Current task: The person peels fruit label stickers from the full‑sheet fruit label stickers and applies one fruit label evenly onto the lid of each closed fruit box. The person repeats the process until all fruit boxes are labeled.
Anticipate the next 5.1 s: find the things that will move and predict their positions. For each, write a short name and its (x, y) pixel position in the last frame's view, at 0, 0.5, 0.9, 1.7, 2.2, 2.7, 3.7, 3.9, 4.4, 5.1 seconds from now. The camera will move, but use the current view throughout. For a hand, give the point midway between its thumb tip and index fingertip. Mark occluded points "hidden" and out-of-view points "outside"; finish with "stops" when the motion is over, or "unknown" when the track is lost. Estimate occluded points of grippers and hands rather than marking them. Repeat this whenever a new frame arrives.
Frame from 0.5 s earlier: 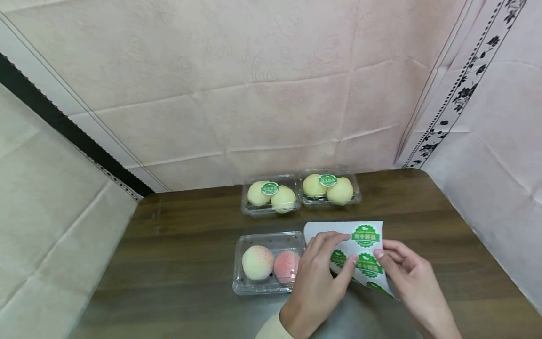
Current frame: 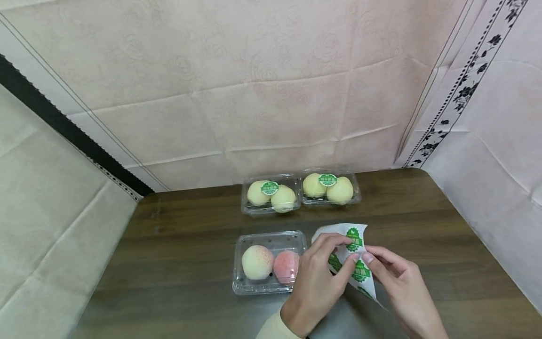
white sheet of green fruit labels: (352, 258) (353, 262) (353, 263) (359, 256) (365, 253) (354, 260) (343, 263) stops
round green fruit label sticker: (354, 239) (357, 241) (355, 243) (350, 244) (333, 240) (326, 241) (305, 243) (303, 246) (299, 252) (297, 253)
left hand: (354, 250) (354, 251) (352, 252) (339, 247) (323, 242) (315, 244) (299, 249) (299, 253) (300, 263) (298, 269)
right hand: (359, 251) (359, 252) (360, 253) (385, 247) (393, 235) (384, 241) (336, 253) (317, 256) (307, 261) (306, 260)

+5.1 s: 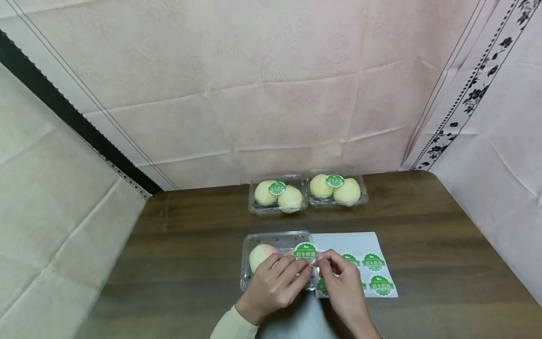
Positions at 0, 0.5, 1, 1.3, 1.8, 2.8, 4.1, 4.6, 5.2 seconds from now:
round green fruit label sticker: (305, 252) (309, 244) (305, 247) (301, 248) (296, 250) (289, 250) (280, 253) stops
left hand: (306, 268) (295, 248) (289, 252) (289, 252) (284, 254) (276, 256) (266, 259) (263, 246) (258, 244)
right hand: (314, 259) (318, 252) (314, 255) (311, 256) (308, 255) (298, 254) (289, 256) (292, 247) (296, 242)

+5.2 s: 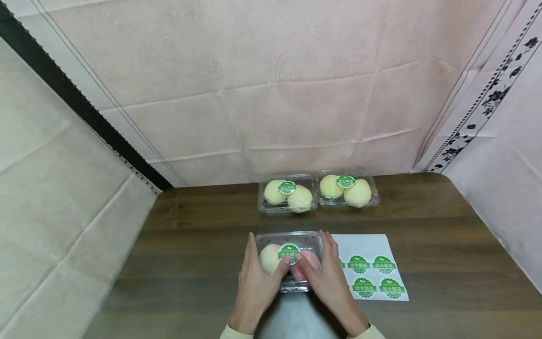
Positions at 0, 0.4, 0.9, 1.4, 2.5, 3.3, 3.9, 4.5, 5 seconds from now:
left hand: (268, 244) (269, 241) (263, 239) (259, 236) (297, 276) (291, 264) (271, 261) (260, 258) (251, 276)
right hand: (306, 242) (305, 240) (308, 235) (323, 236) (279, 268) (290, 252) (311, 246) (324, 247) (324, 251)

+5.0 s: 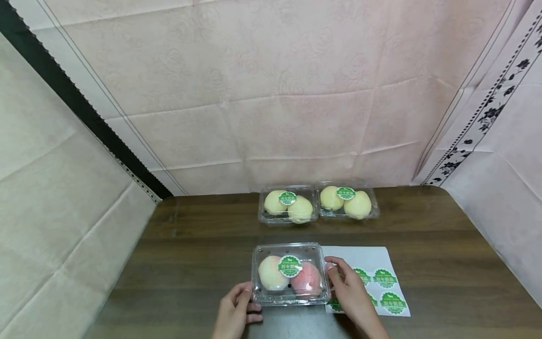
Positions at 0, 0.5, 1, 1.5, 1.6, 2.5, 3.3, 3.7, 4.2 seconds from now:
round green fruit label sticker: (290, 266) (289, 266) (281, 261) (271, 255) (269, 254) (248, 248) (237, 246) (232, 245) (227, 241)
clear box with pale and pink peaches: (290, 274) (290, 274) (282, 269) (272, 263) (271, 262) (250, 256) (239, 254) (234, 253) (229, 249)
left hand: (250, 286) (254, 290) (248, 285) (238, 279) (236, 277) (214, 271) (203, 270) (197, 268) (192, 264)
right hand: (324, 262) (323, 264) (314, 260) (302, 254) (300, 253) (280, 249) (268, 249) (263, 249) (258, 244)

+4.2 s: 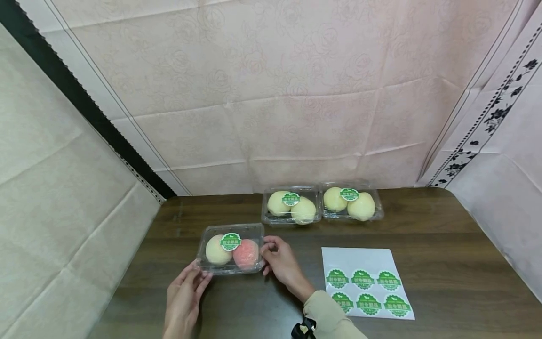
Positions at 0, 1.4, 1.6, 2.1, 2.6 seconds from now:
round green fruit label sticker: (230, 241) (230, 223) (231, 220) (231, 214) (232, 208)
clear box with pale and pink peaches: (232, 250) (231, 230) (231, 227) (232, 222) (233, 216)
left hand: (195, 264) (197, 243) (199, 240) (200, 234) (204, 228)
right hand: (261, 245) (254, 245) (255, 240) (254, 236) (254, 230)

